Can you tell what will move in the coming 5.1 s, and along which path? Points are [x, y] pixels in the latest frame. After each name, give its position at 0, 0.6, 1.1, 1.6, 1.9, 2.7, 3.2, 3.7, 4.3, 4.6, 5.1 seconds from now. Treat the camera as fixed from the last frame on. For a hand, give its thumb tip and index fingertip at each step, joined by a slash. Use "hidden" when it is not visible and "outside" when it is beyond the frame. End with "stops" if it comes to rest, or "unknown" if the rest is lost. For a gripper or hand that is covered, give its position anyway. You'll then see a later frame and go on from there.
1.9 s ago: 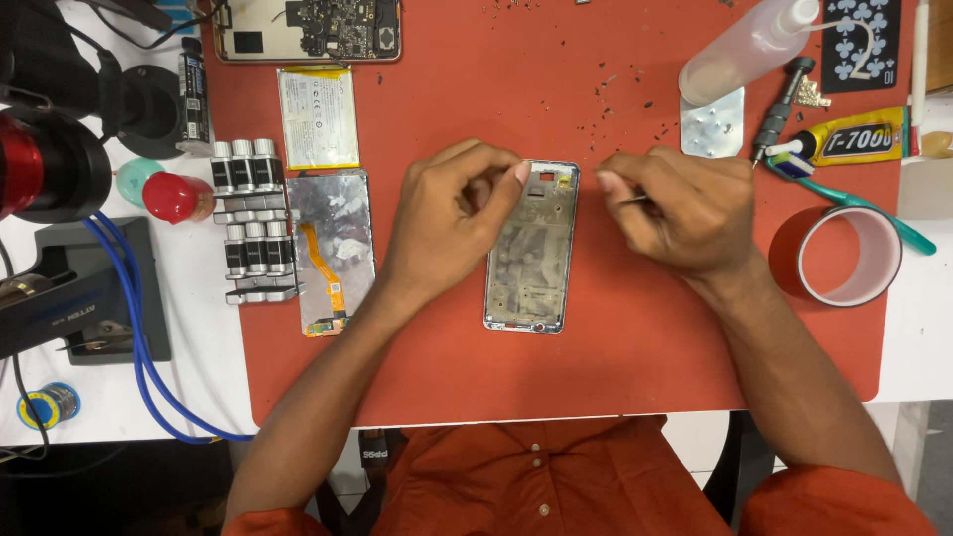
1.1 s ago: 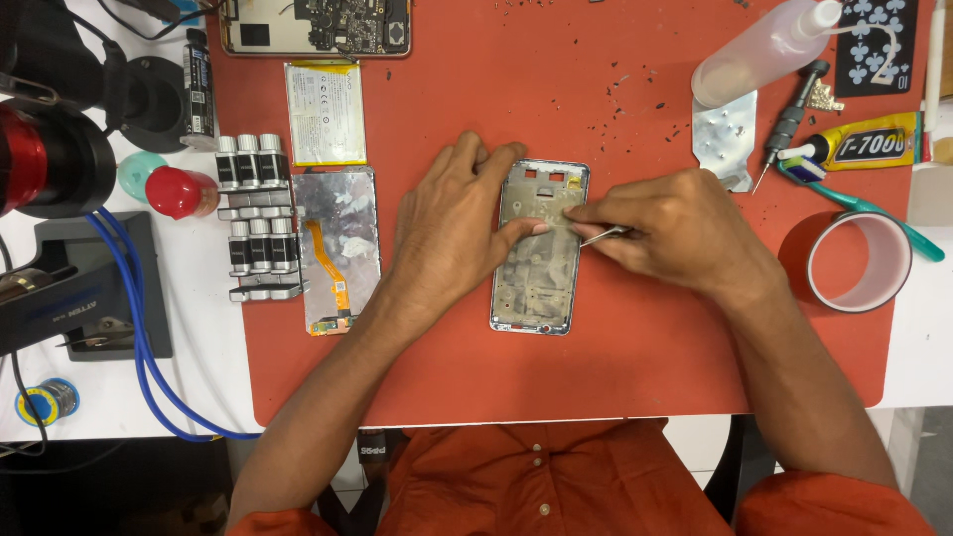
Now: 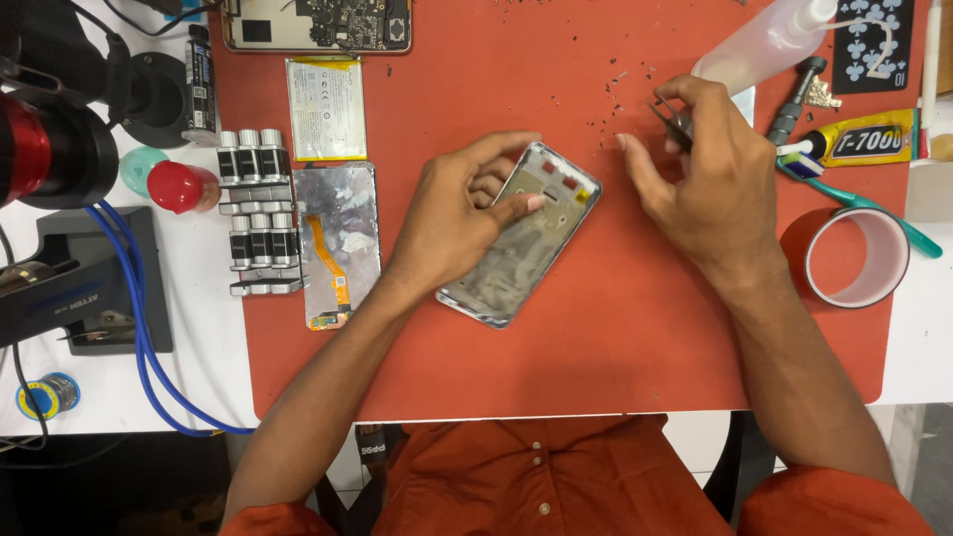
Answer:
silver phone mid-frame: [520, 235] [518, 242] [501, 224] [502, 221] [498, 221] stops
metal tweezers: [679, 131] [610, 177] [615, 177] [614, 173] [611, 170] [610, 168] [611, 167] [611, 171] [615, 171] [630, 170] [639, 168]
left hand: [543, 202]/[540, 140] [565, 300]/[518, 183] [530, 280]/[544, 174] [536, 269]/[548, 173] [530, 271]/[551, 177] stops
right hand: [631, 131]/[665, 99] [592, 173]/[588, 158] [606, 169]/[613, 166] [608, 159]/[622, 173] [608, 166]/[610, 171] [605, 159]/[608, 173] [602, 166]/[610, 173] [611, 171]/[603, 168] [618, 169]/[606, 154] [615, 174]/[634, 161] [628, 170]/[639, 162]

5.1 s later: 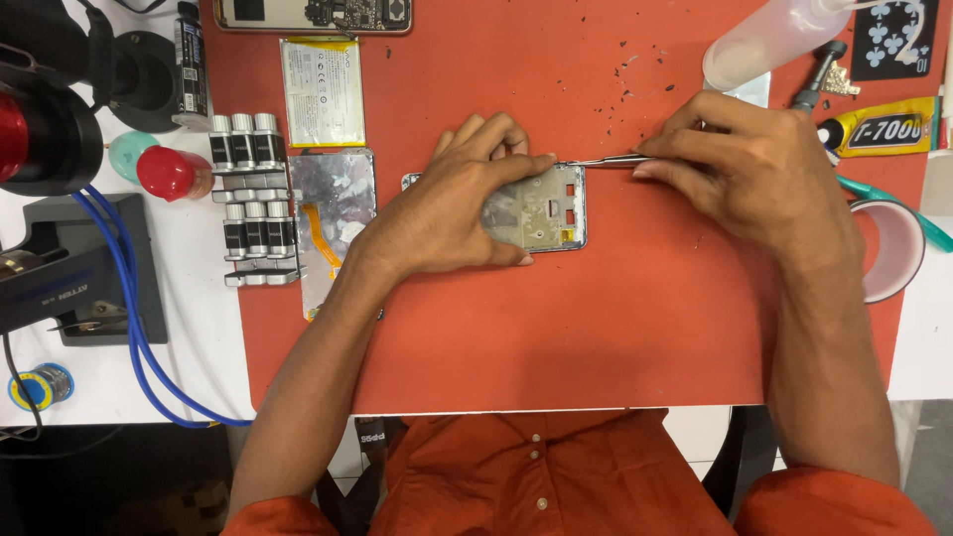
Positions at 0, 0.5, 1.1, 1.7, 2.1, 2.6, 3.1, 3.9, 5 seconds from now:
metal tweezers: [649, 158] [661, 155] [670, 150] [671, 148] [673, 149] [672, 152] [671, 148] [666, 156] [667, 158]
right hand: [637, 160]/[649, 152] [645, 158]/[666, 151] [632, 166]/[651, 139] [637, 158]/[647, 127] [644, 153]/[642, 135] [636, 161]/[650, 141] [633, 159]/[645, 134] [637, 161]/[656, 155] [634, 165]/[651, 153]

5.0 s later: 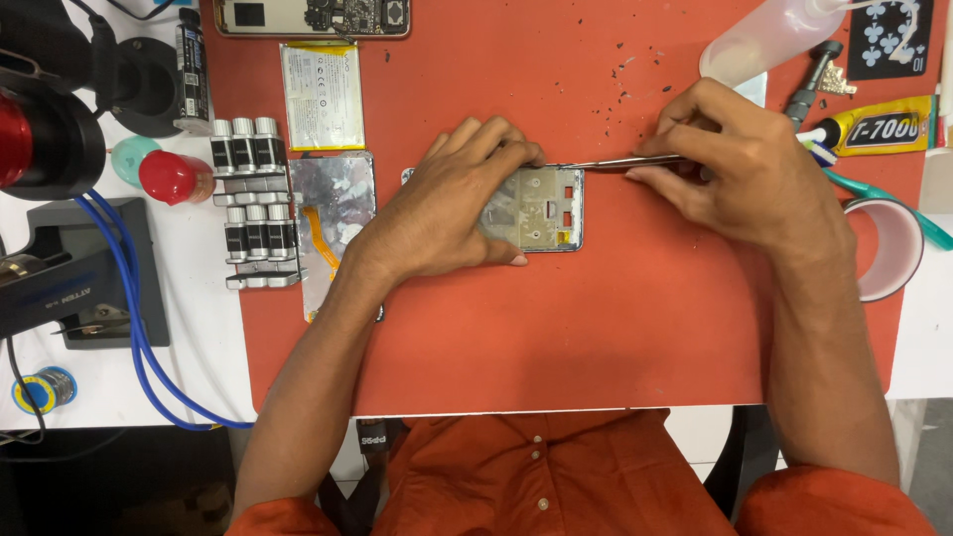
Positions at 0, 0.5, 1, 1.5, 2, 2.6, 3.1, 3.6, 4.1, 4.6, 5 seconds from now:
metal tweezers: [664, 158] [667, 153] [667, 149] [665, 155] [662, 155] [665, 154] [659, 149] [660, 148] [640, 155] stops
right hand: [631, 165]/[648, 153] [632, 162]/[633, 141] [626, 160]/[640, 140] [631, 161]/[634, 139] [631, 156]/[639, 146] [631, 161]/[636, 139] [629, 159]/[640, 137] [634, 159]/[633, 123] [645, 136]/[660, 152] [654, 129]/[666, 153] [634, 134]/[643, 144]

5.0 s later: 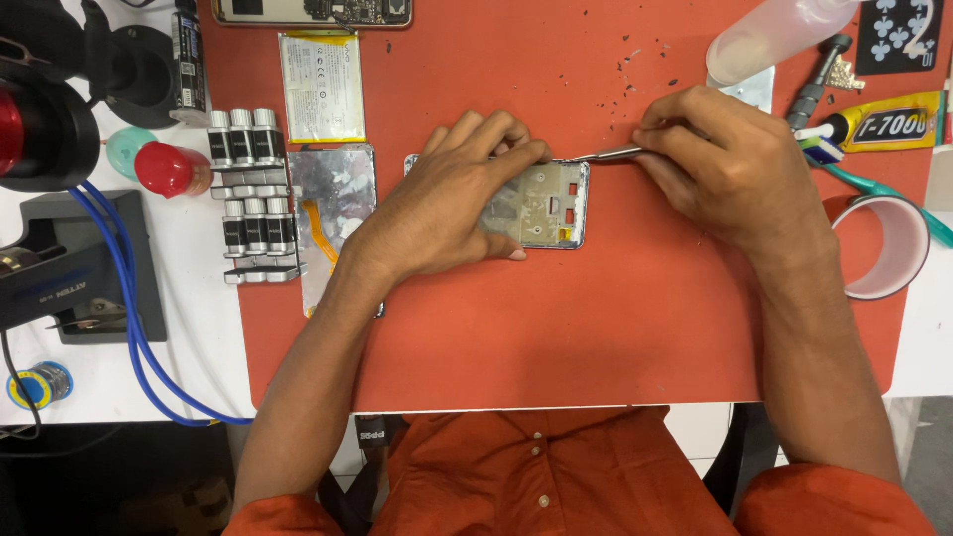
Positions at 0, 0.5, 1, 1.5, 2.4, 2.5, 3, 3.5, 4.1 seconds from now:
silver phone mid-frame: [496, 201] [494, 200] [496, 202] [495, 202] [508, 220] stops
metal tweezers: [643, 149] [644, 145] [634, 151] [658, 150] [659, 168] [657, 164] [591, 184] [662, 206] [665, 208]
left hand: [520, 266]/[547, 161] [520, 268]/[544, 161] [521, 268]/[545, 164] [522, 269]/[546, 163] [573, 181]/[582, 176] [573, 184]/[574, 182] [561, 185]/[571, 186] [575, 211]/[560, 224] [576, 215]/[552, 235]
right hand: [640, 129]/[649, 139] [632, 127]/[672, 150] [654, 117]/[659, 148] [628, 142]/[633, 121] [609, 169]/[607, 167] [606, 167]/[604, 167] [594, 183]/[591, 181] [595, 201]/[633, 223] [589, 208]/[637, 234]

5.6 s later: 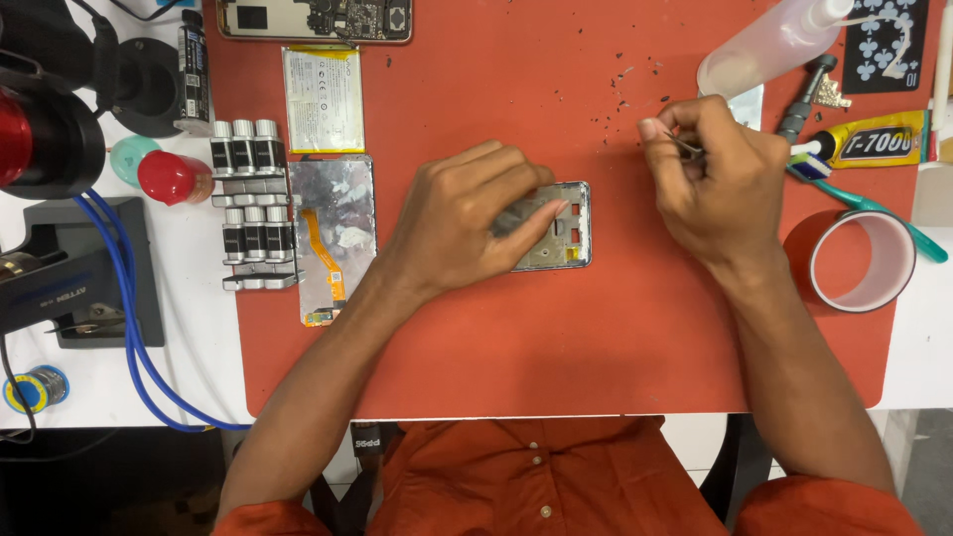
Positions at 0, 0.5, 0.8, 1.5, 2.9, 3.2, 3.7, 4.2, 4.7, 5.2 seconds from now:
metal tweezers: [683, 146] [657, 127] [607, 180] [608, 180] [601, 183] [605, 186] [631, 184] [655, 183] [672, 164] [635, 186]
left hand: [561, 197]/[545, 188] [540, 280]/[526, 192] [547, 274]/[523, 196] [545, 278]/[524, 198] [542, 277]/[525, 200] [542, 278]/[527, 197] [557, 207]/[534, 174] [534, 172]/[544, 185] [494, 173]/[590, 125] [530, 291]/[526, 186]
right hand: [656, 119]/[669, 135] [624, 142]/[631, 97] [600, 179]/[589, 168] [609, 175]/[599, 170] [607, 176]/[597, 176] [600, 180]/[590, 177] [596, 182]/[589, 171] [614, 182]/[600, 168] [642, 154]/[636, 138] [620, 173]/[633, 178]

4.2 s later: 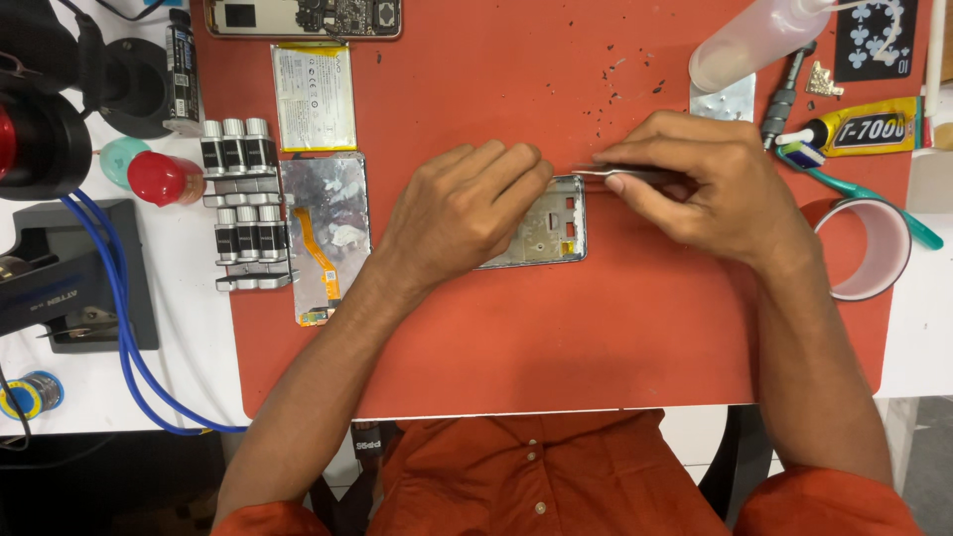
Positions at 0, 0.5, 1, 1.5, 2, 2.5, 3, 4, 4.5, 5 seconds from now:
metal tweezers: [649, 174] [667, 155] [629, 178] [625, 173] [601, 177] [596, 176] [601, 176] [592, 171] stops
left hand: [528, 165]/[538, 178] [488, 168]/[583, 117] [526, 286]/[521, 181] [525, 272]/[519, 188] [525, 279]/[519, 188] [527, 278]/[519, 193] [526, 273]/[525, 191] [528, 259]/[525, 197] stops
right hand: [608, 174]/[594, 160] [636, 146]/[630, 130] [614, 165]/[627, 170] [617, 169]/[625, 169] [596, 172]/[601, 174] [594, 171]/[590, 168] [601, 170]/[602, 172] [610, 169]/[595, 171] stops

